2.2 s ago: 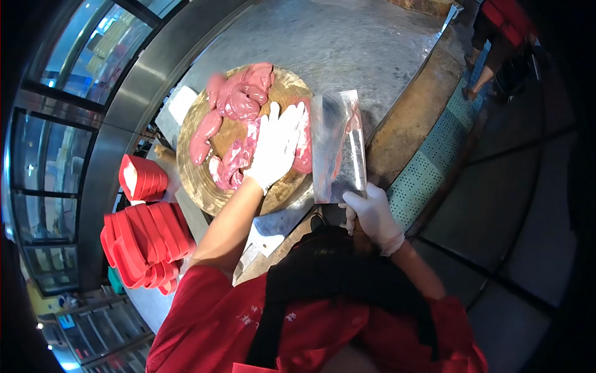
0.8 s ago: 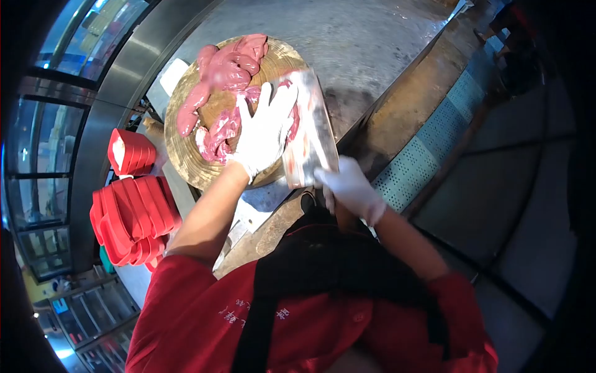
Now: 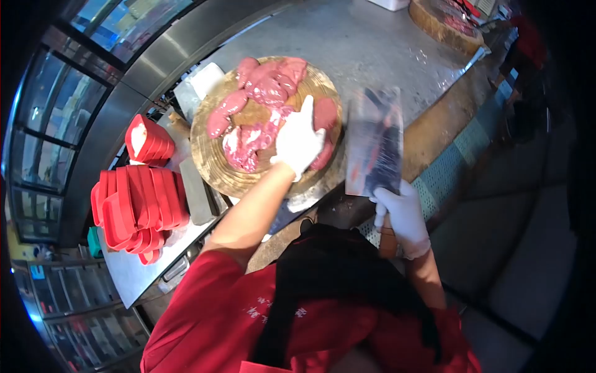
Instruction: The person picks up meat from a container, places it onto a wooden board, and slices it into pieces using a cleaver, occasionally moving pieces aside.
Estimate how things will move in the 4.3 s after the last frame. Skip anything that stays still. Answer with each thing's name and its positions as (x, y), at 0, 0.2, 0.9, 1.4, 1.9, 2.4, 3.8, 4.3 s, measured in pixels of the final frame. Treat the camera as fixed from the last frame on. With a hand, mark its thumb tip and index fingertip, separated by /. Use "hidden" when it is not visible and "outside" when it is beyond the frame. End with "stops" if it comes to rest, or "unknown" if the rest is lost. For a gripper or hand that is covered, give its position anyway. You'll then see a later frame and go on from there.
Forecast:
steel cleaver with wooden handle: (374, 145) (382, 145) (370, 142) (366, 141) (360, 147) (352, 129) (320, 203) (335, 173)
flat pink slab of meat: (323, 131) (320, 116) (282, 76) hidden hidden hidden hidden hidden
long pink kidney piece: (226, 113) (226, 113) (243, 96) (327, 135) (327, 135) (327, 135) (315, 140) (256, 98)
left hand: (320, 131)/(306, 98) (312, 107)/(310, 87) (237, 88)/(240, 81) (306, 103)/(307, 84) (321, 124)/(325, 101) (320, 126)/(326, 102) (318, 135)/(306, 109) (266, 107)/(266, 90)
right hand: (378, 189)/(376, 192) (385, 190)/(382, 196) (370, 190)/(370, 196) (367, 187)/(366, 191) (368, 189)/(367, 194) (357, 168)/(355, 175) (337, 231)/(340, 237) (349, 223)/(346, 224)

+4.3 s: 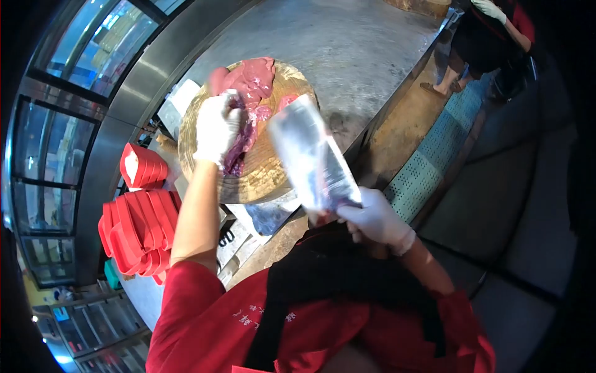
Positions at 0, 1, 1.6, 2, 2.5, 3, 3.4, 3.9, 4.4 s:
steel cleaver with wooden handle: (315, 160) (320, 101) (315, 110) (306, 111) (276, 188) (352, 138) (350, 152) (293, 160) (315, 154)
long pink kidney piece: (229, 104) (211, 122) (211, 122) (211, 122) (211, 122) (211, 122) (211, 122) (211, 122) (209, 113)
pink kidney half: (288, 103) (288, 103) (288, 103) (288, 103) (288, 103) (297, 122) (292, 126) (224, 73) (239, 83)
left hand: (238, 111)/(236, 95) (297, 127)/(295, 99) (296, 140)/(300, 109) (296, 138)/(297, 109) (263, 149)/(254, 120) (304, 139)/(272, 109) (280, 132)/(282, 111) (215, 71)/(218, 48) (220, 120)/(212, 120)
right hand: (338, 208)/(337, 209) (331, 137)/(334, 146) (325, 146)/(329, 155) (316, 141)/(318, 153) (294, 211)/(293, 211) (381, 186)/(389, 184) (378, 199)/(380, 200) (319, 202)/(321, 207) (336, 201)/(337, 204)

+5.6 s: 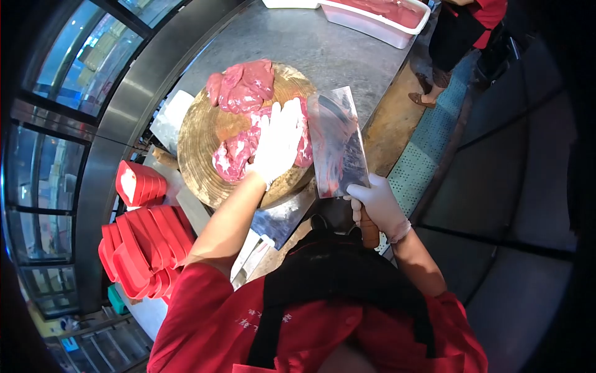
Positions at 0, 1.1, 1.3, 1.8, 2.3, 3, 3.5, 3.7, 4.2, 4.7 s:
steel cleaver with wooden handle: (337, 144) (323, 127) (325, 133) (313, 143) (275, 202) (328, 131) (329, 155) (311, 116) (305, 131) (289, 204)
left hand: (297, 134)/(298, 108) (300, 142)/(303, 112) (298, 143)/(303, 113) (298, 147)/(302, 118) (250, 160)/(240, 136) (290, 147)/(289, 118) (295, 152)/(297, 123) unknown
right hand: (350, 187)/(349, 193) (334, 160)/(336, 170) (333, 170)/(337, 180) (321, 175)/(325, 185) (295, 229)/(294, 228) (341, 168)/(341, 172) (343, 192)/(347, 202) (325, 147)/(332, 160) (321, 165)/(326, 177) (311, 232)/(310, 229)

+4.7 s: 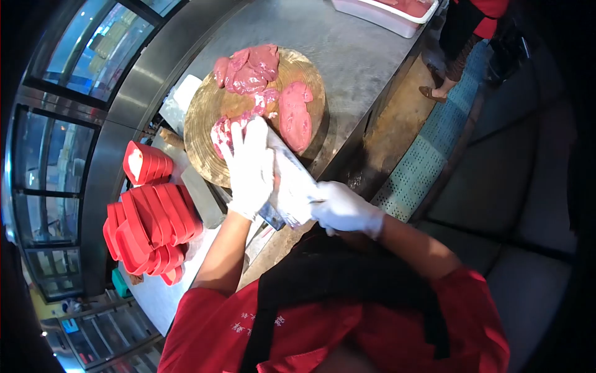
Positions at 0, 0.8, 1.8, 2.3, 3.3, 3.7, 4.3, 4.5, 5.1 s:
steel cleaver with wooden handle: (287, 179) (368, 131) (377, 129) (358, 101) (326, 82) (325, 99) (316, 168) (318, 174) (360, 149)
long pink kidney piece: (295, 116) (269, 74) (255, 63) hidden hidden hidden hidden hidden hidden
plump pink kidney piece: (221, 70) (221, 70) (209, 72) (301, 104) (302, 111) (302, 111) (302, 111) (299, 115) (228, 122)
left hand: (268, 152)/(261, 125) (266, 68)/(264, 51) (194, 65)/(201, 51) (295, 118)/(314, 97) (298, 104)/(301, 79) unknown
right hand: (307, 208)/(308, 207) (372, 180)/(373, 185) (374, 175)/(374, 178) (361, 151)/(362, 156) (333, 119)/(334, 128) (330, 136)/(333, 144) (332, 201)/(336, 203) (339, 208)/(340, 208) (370, 196)/(371, 203)

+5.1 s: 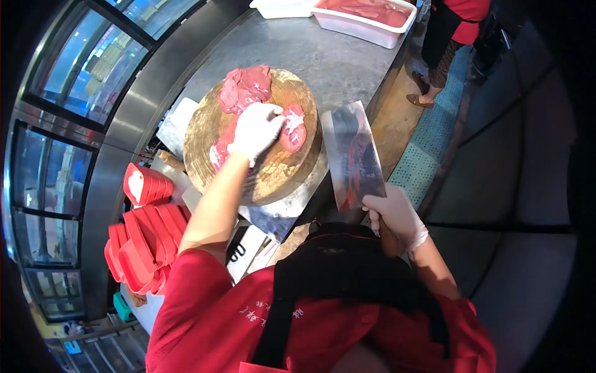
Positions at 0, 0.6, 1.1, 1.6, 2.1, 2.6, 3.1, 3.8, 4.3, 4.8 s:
steel cleaver with wooden handle: (353, 157) (328, 127) (324, 132) (314, 100) (305, 106) (301, 122) (262, 185) (355, 150) (354, 157) (349, 163)
plump pink kidney piece: (228, 140) (228, 130) (228, 130) (228, 130) (228, 130) (228, 130) (228, 130) (228, 130) (230, 127) (233, 125)
small pink kidney half: (292, 128) (293, 128) (289, 129) (289, 129) (289, 129) (289, 129) (289, 129) (281, 135) (239, 97) (237, 91)
left hand: (285, 121)/(276, 111) (291, 112)/(289, 115) (292, 128)/(293, 103) (296, 129)/(297, 102) (291, 142)/(297, 112) (289, 142)/(293, 113) (229, 151)/(225, 131) (276, 139)/(290, 141) (240, 109)/(238, 104) (245, 138)/(230, 125)
right hand: (366, 200)/(368, 207) (337, 170)/(340, 177) (336, 171)/(340, 179) (325, 135)/(329, 146) (318, 138)/(324, 150) (312, 158)/(318, 168) (291, 219)/(292, 218) (361, 196)/(362, 201) (359, 201)/(363, 204) (355, 204)/(357, 208)

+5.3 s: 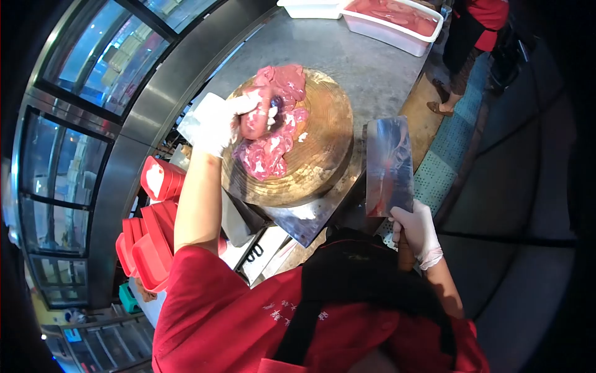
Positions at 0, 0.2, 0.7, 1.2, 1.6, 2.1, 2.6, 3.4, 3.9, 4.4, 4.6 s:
steel cleaver with wooden handle: (389, 167) (394, 167) (386, 159) (366, 140) (368, 148) (361, 106) (348, 106) (327, 197) (368, 148) (367, 132) (362, 114)
plump pink kidney piece: (256, 112) (311, 128) (341, 128) (336, 130) stops
left hand: (254, 102)/(261, 97) (304, 126)/(315, 122) (337, 100)/(330, 98) (329, 123)/(334, 122) (332, 124)/(339, 107) (338, 127)/(344, 105) (332, 134)/(338, 108) (304, 146)/(304, 120) (289, 129)/(292, 105) (332, 134)/(338, 105) (334, 134)/(338, 106)
right hand: (394, 209)/(394, 215) (398, 209)/(399, 215) (390, 202)/(389, 207) (369, 187)/(369, 191) (372, 193)/(372, 198) (366, 140)/(368, 151) (357, 142)/(360, 154) (349, 232)/(351, 237) (375, 194)/(376, 202) (372, 169)/(374, 179) (370, 148)/(371, 159)

